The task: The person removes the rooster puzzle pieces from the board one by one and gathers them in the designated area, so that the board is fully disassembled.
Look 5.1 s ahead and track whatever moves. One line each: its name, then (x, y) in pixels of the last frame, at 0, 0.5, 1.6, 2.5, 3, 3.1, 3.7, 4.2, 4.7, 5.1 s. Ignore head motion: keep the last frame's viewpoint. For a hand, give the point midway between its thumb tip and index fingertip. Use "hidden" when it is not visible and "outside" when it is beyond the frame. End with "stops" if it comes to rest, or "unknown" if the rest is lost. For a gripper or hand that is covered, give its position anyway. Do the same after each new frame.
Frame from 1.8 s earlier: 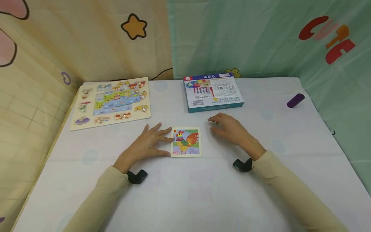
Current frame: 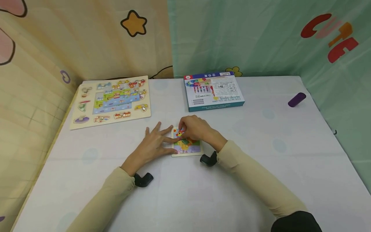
rooster face corner puzzle piece: (178, 133) (179, 132) (178, 132) (210, 129) (214, 129) (214, 129) hidden hidden hidden hidden
right hand: (178, 134) (178, 134) (177, 130) (210, 125) (215, 126) (215, 127) (200, 127) (181, 134) stops

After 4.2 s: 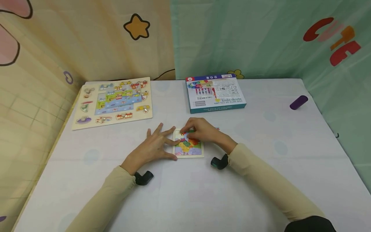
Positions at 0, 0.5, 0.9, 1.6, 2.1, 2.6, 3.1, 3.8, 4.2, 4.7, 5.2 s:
blue puzzle piece with red comb: (186, 134) (186, 134) (187, 134) (190, 132) (218, 130) (227, 131) hidden hidden hidden hidden hidden
right hand: (182, 135) (182, 136) (181, 133) (191, 129) (218, 128) (228, 129) (219, 128) (191, 135) stops

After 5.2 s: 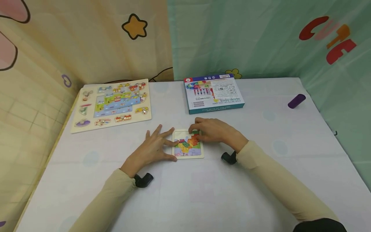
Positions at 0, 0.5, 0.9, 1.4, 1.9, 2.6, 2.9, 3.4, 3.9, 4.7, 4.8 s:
green and red tail corner puzzle piece: (195, 133) (197, 132) (196, 134) (199, 133) (224, 130) (238, 131) stops
right hand: (191, 136) (191, 135) (192, 134) (199, 130) (224, 127) (240, 128) (239, 129) (238, 129) (232, 125) (180, 144) (180, 144)

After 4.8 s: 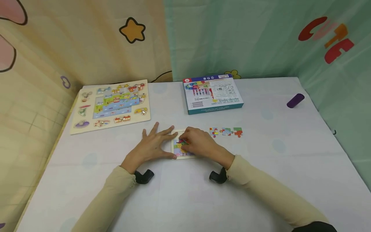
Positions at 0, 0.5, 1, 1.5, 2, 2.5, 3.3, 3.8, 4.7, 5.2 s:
purple and green edge puzzle piece: (178, 143) (179, 142) (179, 143) (178, 143) (198, 142) (212, 142) (214, 141) (215, 142) hidden hidden
right hand: (179, 144) (180, 143) (179, 143) (179, 143) (199, 140) (214, 140) (217, 140) (216, 140) (188, 140) (187, 142)

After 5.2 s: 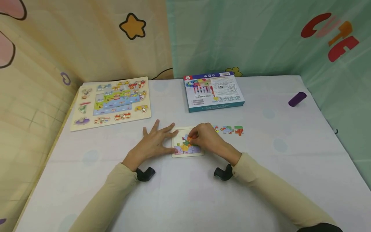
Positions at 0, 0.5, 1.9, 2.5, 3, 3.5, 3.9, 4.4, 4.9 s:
rooster body puzzle piece: (187, 142) (187, 142) (215, 140) (228, 141) stops
right hand: (188, 141) (188, 141) (216, 137) (231, 139) (230, 139) (230, 138) (225, 136) (198, 141) (195, 142)

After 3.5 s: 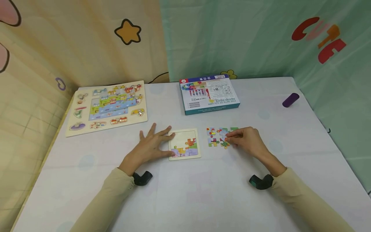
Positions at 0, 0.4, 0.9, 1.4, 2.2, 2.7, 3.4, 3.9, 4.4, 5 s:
orange and green edge puzzle piece: (192, 143) (192, 143) (192, 143) (192, 143) (192, 144) (195, 142) (225, 140) (236, 141) stops
right hand: (227, 139) (221, 137) (195, 143) (192, 144) (194, 143) (198, 141) (228, 138) (239, 139) stops

